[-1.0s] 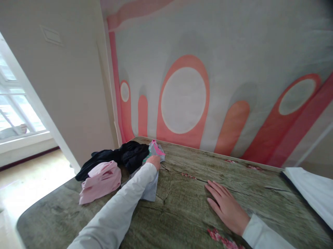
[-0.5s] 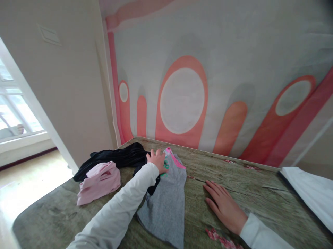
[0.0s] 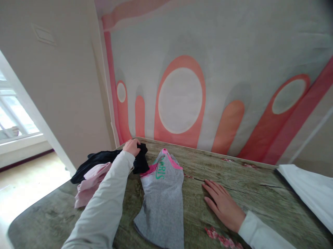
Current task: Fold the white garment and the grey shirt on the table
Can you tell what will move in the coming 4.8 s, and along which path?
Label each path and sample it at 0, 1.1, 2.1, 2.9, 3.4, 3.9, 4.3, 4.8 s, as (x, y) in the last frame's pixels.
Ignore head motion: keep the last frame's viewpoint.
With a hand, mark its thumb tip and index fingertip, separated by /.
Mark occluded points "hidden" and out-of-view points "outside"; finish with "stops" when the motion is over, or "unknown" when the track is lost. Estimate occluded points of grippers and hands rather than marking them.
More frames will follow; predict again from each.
grey T-shirt with pink collar: (163, 199) (202, 201) (218, 187) (212, 191) (212, 184) (212, 184) (215, 184) (215, 187)
left hand: (142, 150)/(141, 145) (193, 221)/(195, 213) (185, 153)/(184, 145) (196, 184)/(197, 174) (188, 171)/(189, 167) (200, 185)/(204, 183) (191, 175)/(187, 176) (184, 174)/(183, 173)
right hand: (206, 199)/(202, 185) (236, 194)/(229, 188) (269, 166)/(266, 159) (236, 193)/(229, 189) (266, 182)/(259, 175) (227, 200)/(216, 194) (258, 199)/(252, 205) (260, 207)/(252, 210)

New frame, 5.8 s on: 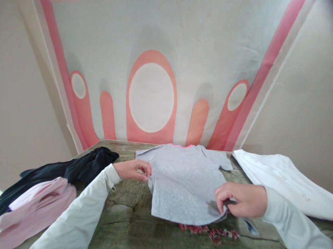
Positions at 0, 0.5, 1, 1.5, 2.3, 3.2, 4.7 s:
grey T-shirt with pink collar: (186, 184) (184, 195) (185, 197) (186, 194) (188, 191) (182, 191) (185, 190)
left hand: (148, 182)/(148, 181) (165, 182)/(168, 171) (166, 188)/(167, 171) (184, 173)/(184, 165) (175, 157)/(170, 150) (178, 157)/(176, 151) (182, 157)/(181, 152)
right hand: (230, 210)/(221, 218) (206, 183)/(204, 171) (209, 182)/(211, 173) (190, 173)/(186, 164) (199, 159)/(200, 154) (181, 161)/(181, 154) (193, 156)/(196, 151)

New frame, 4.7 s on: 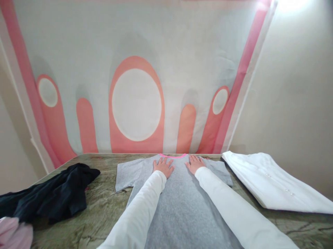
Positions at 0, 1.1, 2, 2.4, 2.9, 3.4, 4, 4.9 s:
grey T-shirt with pink collar: (180, 203) (179, 205) (164, 199) (164, 200) (164, 197) (159, 199) stops
left hand: (174, 166)/(173, 160) (178, 168)/(176, 160) (208, 174)/(202, 164) (208, 173)/(202, 164) (207, 174)/(201, 163) (198, 170)/(191, 162) (196, 171)/(189, 161) (197, 170)/(189, 161)
right hand: (185, 164)/(188, 158) (217, 167)/(220, 164) (219, 165)/(216, 161) (208, 166)/(206, 161) (201, 163)/(198, 159) (206, 163)/(205, 158) (197, 162)/(197, 156) (209, 170)/(207, 164)

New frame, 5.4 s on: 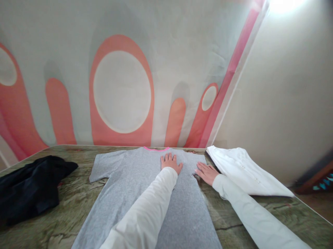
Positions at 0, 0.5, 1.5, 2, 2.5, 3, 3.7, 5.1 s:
grey T-shirt with pink collar: (144, 192) (144, 192) (144, 192) (144, 193) (145, 193) (143, 193) (145, 194) (145, 200)
left hand: (182, 163)/(175, 155) (182, 163)/(176, 155) (182, 163)/(175, 155) (188, 166)/(185, 163) (194, 175)/(188, 163) (193, 176)/(189, 162) (194, 171)/(188, 160) (194, 170)/(188, 160)
right hand: (195, 169)/(196, 164) (183, 158)/(183, 153) (190, 190)/(187, 176) (202, 175)/(197, 170) (206, 171)/(203, 171) (200, 178)/(192, 175) (209, 193)/(196, 190) outside/(194, 233)

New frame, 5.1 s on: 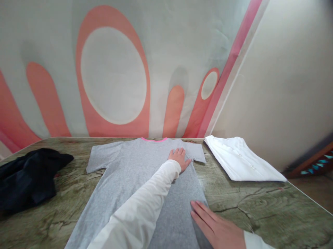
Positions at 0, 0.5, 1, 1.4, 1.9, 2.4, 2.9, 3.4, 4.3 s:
right hand: (202, 242)/(190, 217) (191, 201)/(189, 180) (224, 239)/(203, 216) (176, 148)/(175, 144) (188, 149)/(189, 144) (187, 154)/(186, 147) (188, 155)/(187, 148) (181, 151)/(180, 145) outside/(93, 226)

